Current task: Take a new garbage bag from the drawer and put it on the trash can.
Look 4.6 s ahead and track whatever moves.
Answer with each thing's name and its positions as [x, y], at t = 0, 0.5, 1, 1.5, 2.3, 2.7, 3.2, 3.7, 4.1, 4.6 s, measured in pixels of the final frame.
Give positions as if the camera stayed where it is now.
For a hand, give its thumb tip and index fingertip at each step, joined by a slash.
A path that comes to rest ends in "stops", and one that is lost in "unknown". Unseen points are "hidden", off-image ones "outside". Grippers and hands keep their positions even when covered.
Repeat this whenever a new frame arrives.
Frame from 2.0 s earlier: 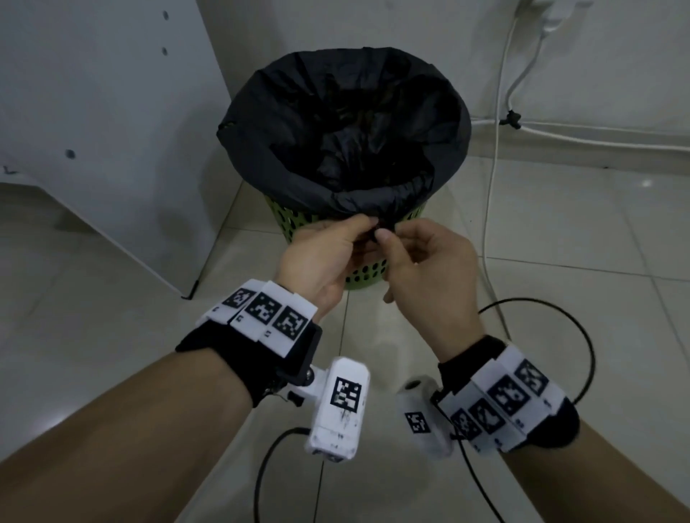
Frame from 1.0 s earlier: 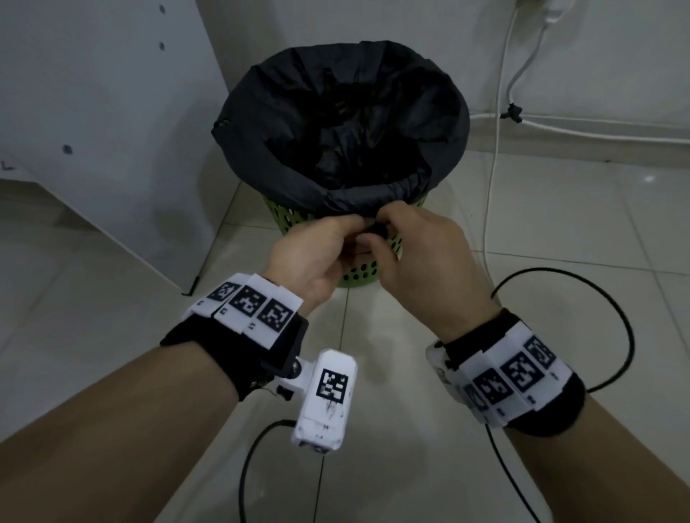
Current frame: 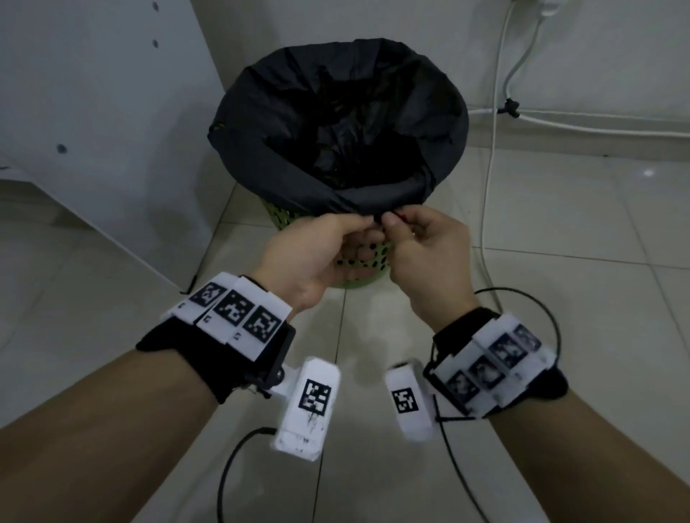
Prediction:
green perforated trash can: [340, 174] [340, 171] [334, 172] [328, 170] [313, 171] [309, 171] [314, 170] [322, 168] [328, 172] [330, 173]
black garbage bag: [339, 127] [338, 123] [332, 123] [325, 121] [308, 120] [306, 121] [311, 121] [321, 118] [327, 122] [329, 122]
left hand: [372, 221]/[382, 226] [377, 214]/[378, 202] [382, 199]/[371, 212] [379, 195]/[371, 210] [283, 165]/[201, 141] [259, 170]/[230, 165] [253, 157]/[223, 147] [260, 154]/[230, 151] [249, 157]/[246, 133] [246, 153]/[233, 127]
right hand: [391, 215]/[384, 223] [391, 214]/[381, 205] [396, 203]/[379, 191] [387, 177]/[377, 174] [399, 173]/[383, 171] [383, 162]/[361, 165] [337, 212]/[339, 211] [346, 170]/[338, 170] [367, 178]/[358, 178] [379, 199]/[372, 187]

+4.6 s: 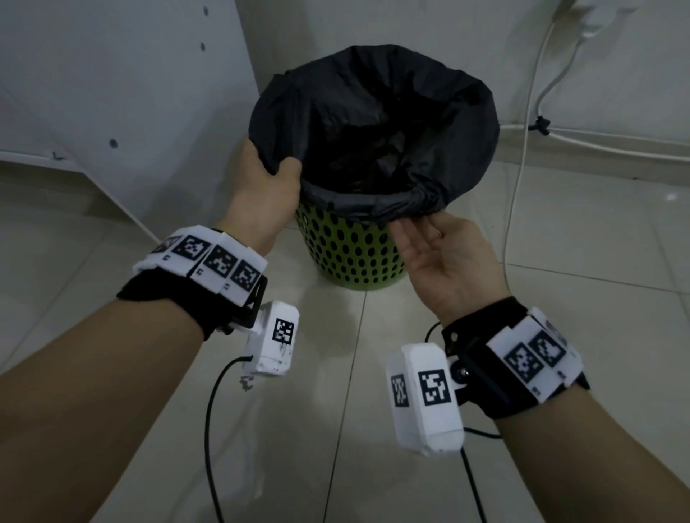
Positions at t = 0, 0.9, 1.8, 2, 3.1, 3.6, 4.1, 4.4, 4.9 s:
left hand: [290, 157]/[277, 132] [301, 148]/[285, 132] [292, 166]/[267, 142] [293, 165]/[281, 146] [312, 161]/[272, 150] [305, 172]/[269, 150] [297, 169]/[252, 142] [299, 169]/[263, 128] [303, 162]/[245, 135]
right hand: [418, 210]/[409, 198] [427, 186]/[426, 178] [397, 192]/[381, 193] [424, 188]/[407, 193] [406, 198]/[393, 197] [440, 192]/[417, 193] [447, 215]/[431, 207] [463, 182]/[439, 193] [447, 185]/[441, 189]

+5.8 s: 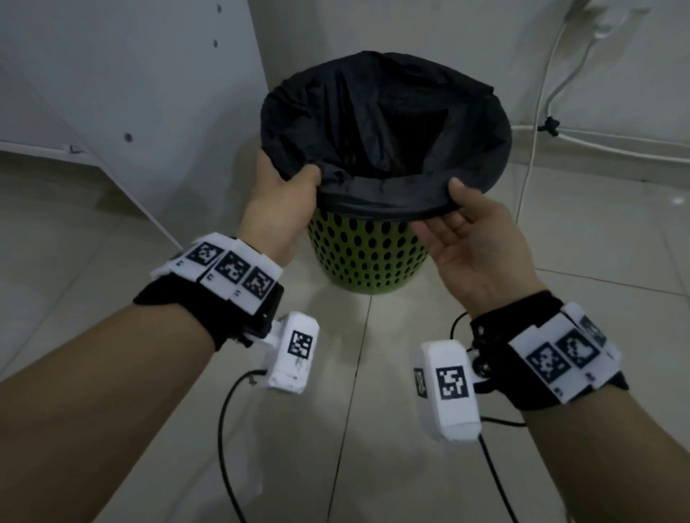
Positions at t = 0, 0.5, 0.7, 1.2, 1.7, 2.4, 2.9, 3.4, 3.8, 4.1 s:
left hand: [318, 168]/[285, 142] [311, 157]/[295, 155] [329, 163]/[267, 160] [314, 164]/[281, 136] [306, 157]/[273, 135] [314, 146]/[267, 148] [318, 172]/[274, 144] [309, 156]/[286, 138] [315, 165]/[285, 138] [322, 172]/[272, 146]
right hand: [449, 183]/[435, 184] [464, 182]/[454, 180] [442, 189]/[430, 187] [467, 188]/[447, 185] [459, 208]/[448, 199] [440, 187]/[420, 198] [440, 188]/[420, 194] [434, 194]/[427, 189] [454, 184]/[439, 181] [438, 189]/[424, 192]

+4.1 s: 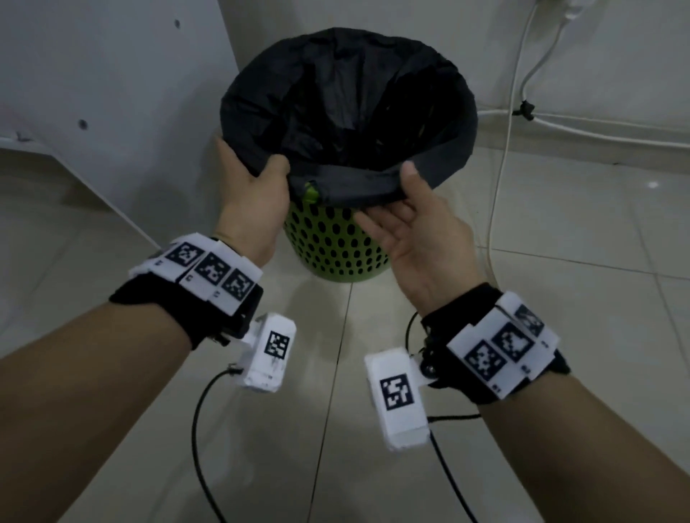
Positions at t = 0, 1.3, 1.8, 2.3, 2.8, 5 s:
green perforated trash can: [346, 169] [360, 167] [363, 166] [356, 169] [355, 169] [432, 281]
black garbage bag: [348, 118] [365, 119] [368, 115] [360, 118] [358, 118] [434, 281]
left hand: [284, 157]/[233, 131] [278, 149]/[264, 116] [292, 129]/[257, 116] [297, 169]/[243, 137] [287, 152]/[243, 130] [311, 220]/[357, 178]
right hand: [401, 172]/[389, 176] [418, 169]/[419, 192] [423, 172]/[426, 174] [418, 164]/[400, 178] [423, 172]/[416, 169] unknown

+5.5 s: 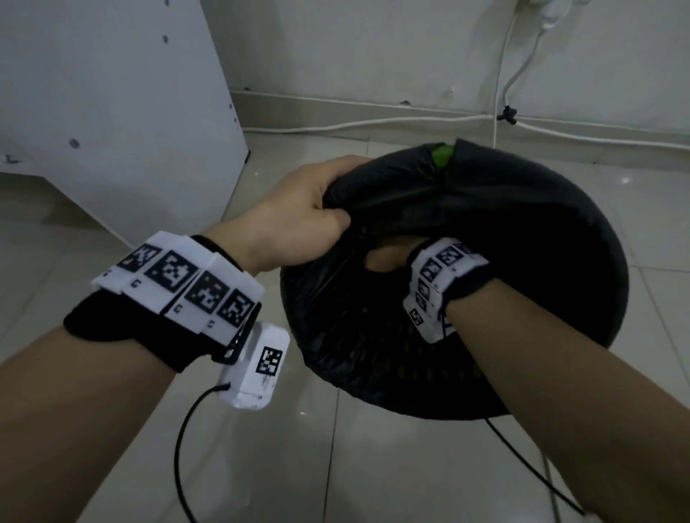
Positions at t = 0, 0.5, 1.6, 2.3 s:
green perforated trash can: [453, 280] [452, 237] [443, 233] [347, 174]
black garbage bag: [455, 279] [455, 234] [446, 230] [350, 158]
left hand: [334, 220]/[384, 176] [320, 206]/[355, 160] [325, 211]/[350, 162] [237, 158]/[238, 145]

